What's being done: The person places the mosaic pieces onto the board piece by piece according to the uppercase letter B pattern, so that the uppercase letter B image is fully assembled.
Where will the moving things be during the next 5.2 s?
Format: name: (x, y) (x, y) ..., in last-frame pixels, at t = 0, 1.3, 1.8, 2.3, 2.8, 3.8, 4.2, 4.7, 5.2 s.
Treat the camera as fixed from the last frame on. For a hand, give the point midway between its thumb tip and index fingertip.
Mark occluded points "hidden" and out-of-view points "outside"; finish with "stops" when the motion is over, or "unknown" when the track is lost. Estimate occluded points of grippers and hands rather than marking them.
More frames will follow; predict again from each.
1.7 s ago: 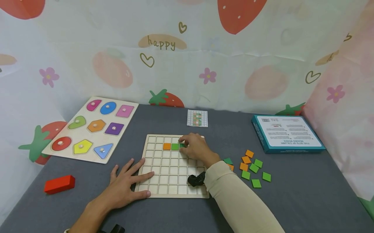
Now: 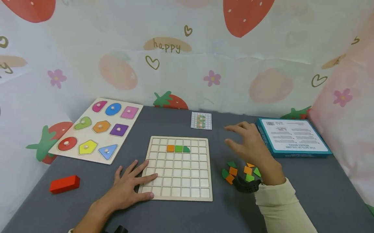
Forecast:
orange square tile: (253, 157) (253, 157) (253, 157) (253, 157) (253, 155) (249, 143) (243, 140) (227, 138) (212, 140)
right hand: (220, 133) (243, 145) (246, 150) (245, 152) (246, 152) (243, 142) (237, 139) (223, 137) (208, 138)

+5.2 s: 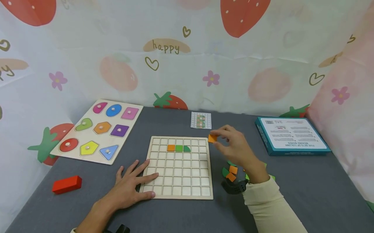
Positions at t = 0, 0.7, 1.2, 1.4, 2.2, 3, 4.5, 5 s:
orange square tile: (212, 138) (199, 145) (191, 150) (190, 151) (187, 155) stops
right hand: (208, 137) (195, 143) (188, 147) (187, 148) (184, 152) (186, 150) (224, 145) (227, 151)

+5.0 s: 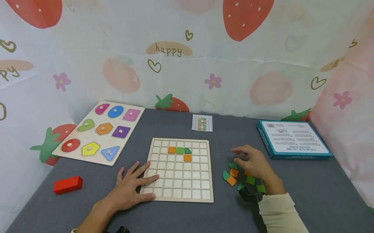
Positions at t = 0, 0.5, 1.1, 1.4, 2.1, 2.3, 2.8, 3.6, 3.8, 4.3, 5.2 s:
dark green quarter-circle tile: (233, 166) (233, 166) (232, 164) (232, 164) (234, 162) (235, 162) (231, 158) (230, 153) (229, 152) (223, 150) (202, 153)
right hand: (228, 153) (226, 158) (224, 158) (225, 157) (224, 158) (225, 159) (222, 155) (221, 151) (221, 151) (215, 149) (195, 152)

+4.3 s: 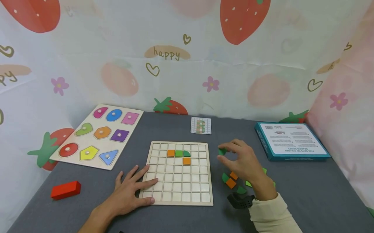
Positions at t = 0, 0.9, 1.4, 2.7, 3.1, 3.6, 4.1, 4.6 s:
dark green quarter-circle tile: (222, 152) (201, 155) (193, 160) (187, 168) stops
right hand: (214, 151) (194, 155) (186, 158) (181, 165) (181, 165) (188, 161) (201, 156) (223, 154)

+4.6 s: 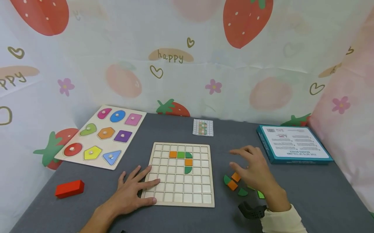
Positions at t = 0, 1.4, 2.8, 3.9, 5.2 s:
light green square tile: (264, 173) (264, 173) (265, 167) (260, 157) (231, 153)
right hand: (225, 156) (256, 164) (258, 164) (253, 156) (226, 151)

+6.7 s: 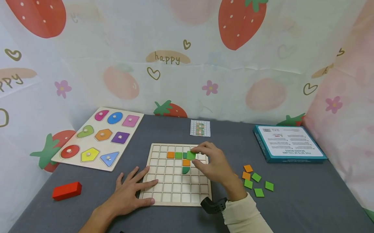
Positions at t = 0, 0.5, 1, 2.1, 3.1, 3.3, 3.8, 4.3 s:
light green square tile: (191, 155) (183, 159) (180, 165) (178, 170) stops
right hand: (189, 154) (181, 157) (178, 161) (177, 163) (205, 155) (214, 156) (231, 159) (244, 164)

